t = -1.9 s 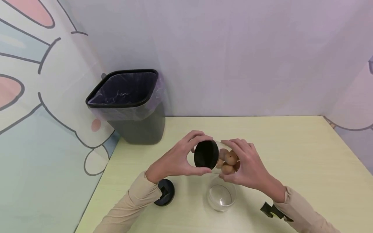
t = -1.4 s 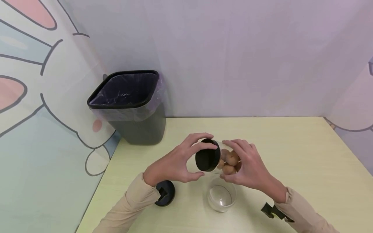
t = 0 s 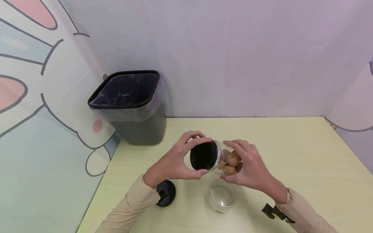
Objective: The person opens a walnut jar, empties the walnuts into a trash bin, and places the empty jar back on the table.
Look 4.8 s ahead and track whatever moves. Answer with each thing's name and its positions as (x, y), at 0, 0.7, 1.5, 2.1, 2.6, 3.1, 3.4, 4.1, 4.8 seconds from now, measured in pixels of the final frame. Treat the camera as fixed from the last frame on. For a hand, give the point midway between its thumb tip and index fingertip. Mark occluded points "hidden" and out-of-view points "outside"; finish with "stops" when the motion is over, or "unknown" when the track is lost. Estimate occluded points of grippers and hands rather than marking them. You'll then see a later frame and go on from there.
black round jar lid: (204, 155) (193, 155) (188, 157) (183, 158) (177, 160) (174, 161) (172, 161) (172, 162) (172, 164)
left hand: (209, 158) (201, 158) (196, 160) (191, 160) (185, 162) (182, 163) (181, 163) (179, 165) (178, 167)

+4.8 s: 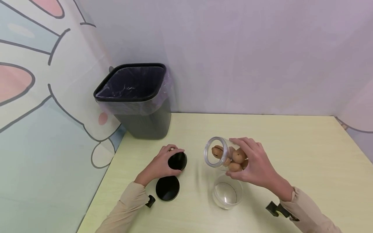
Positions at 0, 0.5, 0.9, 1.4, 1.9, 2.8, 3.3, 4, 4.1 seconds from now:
clear plastic jar: (226, 155) (225, 154) (224, 154) (224, 150) (223, 144) (222, 132) (221, 126) (215, 115) (214, 113)
bunch of walnuts: (232, 157) (231, 156) (230, 156) (231, 153) (229, 147) (228, 136) (227, 128) (221, 118) (220, 116)
left hand: (182, 163) (182, 165) (182, 166) (176, 158) (157, 142) (118, 116) (109, 109) (106, 99) (107, 99)
right hand: (231, 159) (230, 159) (229, 158) (230, 155) (228, 149) (228, 137) (226, 130) (221, 118) (220, 117)

